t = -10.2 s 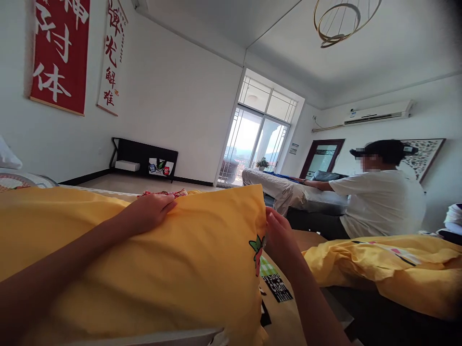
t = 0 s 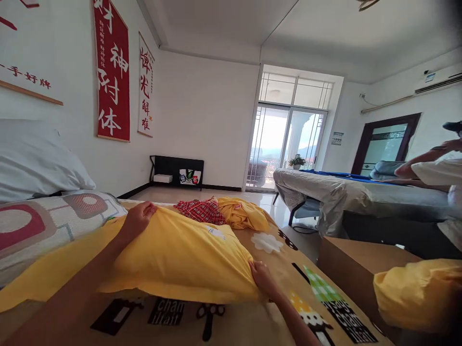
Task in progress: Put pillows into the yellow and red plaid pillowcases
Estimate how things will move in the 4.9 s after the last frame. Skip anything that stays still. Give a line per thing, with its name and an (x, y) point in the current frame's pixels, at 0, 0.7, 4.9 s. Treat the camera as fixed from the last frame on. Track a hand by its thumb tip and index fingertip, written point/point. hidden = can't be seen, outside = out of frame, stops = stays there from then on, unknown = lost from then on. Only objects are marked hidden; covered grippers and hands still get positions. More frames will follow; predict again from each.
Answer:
pillow in yellow pillowcase: (162, 258) (162, 283) (149, 268)
left hand: (159, 210)/(156, 217) (155, 237)/(152, 247) (201, 263)/(209, 251)

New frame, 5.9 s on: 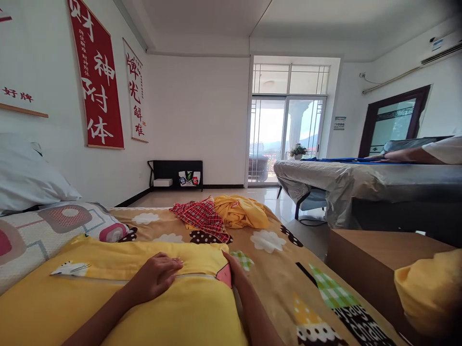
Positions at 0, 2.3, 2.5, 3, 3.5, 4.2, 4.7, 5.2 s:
pillow in yellow pillowcase: (130, 293) (129, 288) (128, 291) (126, 294) (128, 295) (116, 305) (102, 320) (100, 329)
left hand: (172, 277)/(184, 268) (188, 271)/(202, 258) (187, 262)/(196, 263) (182, 268)/(196, 266) (179, 270)/(194, 265) (196, 299)/(212, 279) unknown

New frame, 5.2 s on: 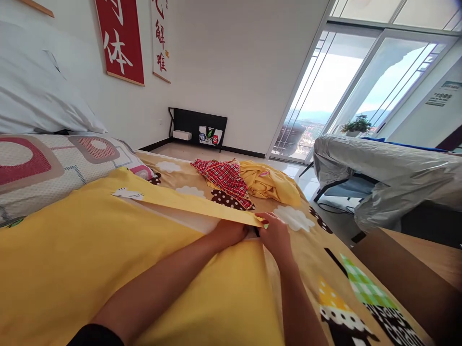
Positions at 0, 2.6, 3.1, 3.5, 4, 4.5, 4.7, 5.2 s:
pillow in yellow pillowcase: (137, 255) (157, 242) (164, 240) (161, 238) (139, 273) (87, 236) (91, 245) (117, 233)
right hand: (264, 228)/(253, 216) (250, 230)/(244, 231) (259, 234)/(247, 227) (260, 234)/(249, 222) (247, 232)/(242, 224) (277, 199)/(274, 184) (272, 228)/(265, 210) (268, 291)/(262, 290)

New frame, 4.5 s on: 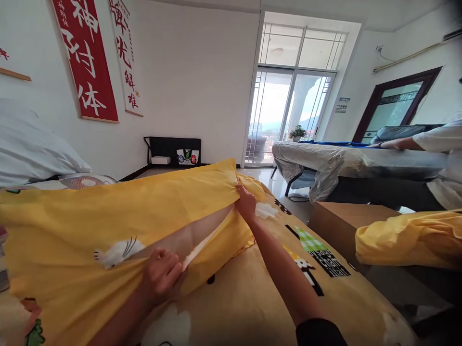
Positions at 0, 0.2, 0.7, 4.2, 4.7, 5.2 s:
pillow in yellow pillowcase: (115, 240) (120, 244) (129, 244) (147, 233) (163, 253) (184, 224)
left hand: (181, 260)/(173, 278) (193, 273)/(187, 290) (225, 249)/(231, 252) unknown
right hand: (239, 195)/(236, 186) (237, 214)/(232, 204) (244, 258)/(242, 260) (265, 276)/(266, 285) (232, 221)/(239, 225) (250, 187)/(249, 189)

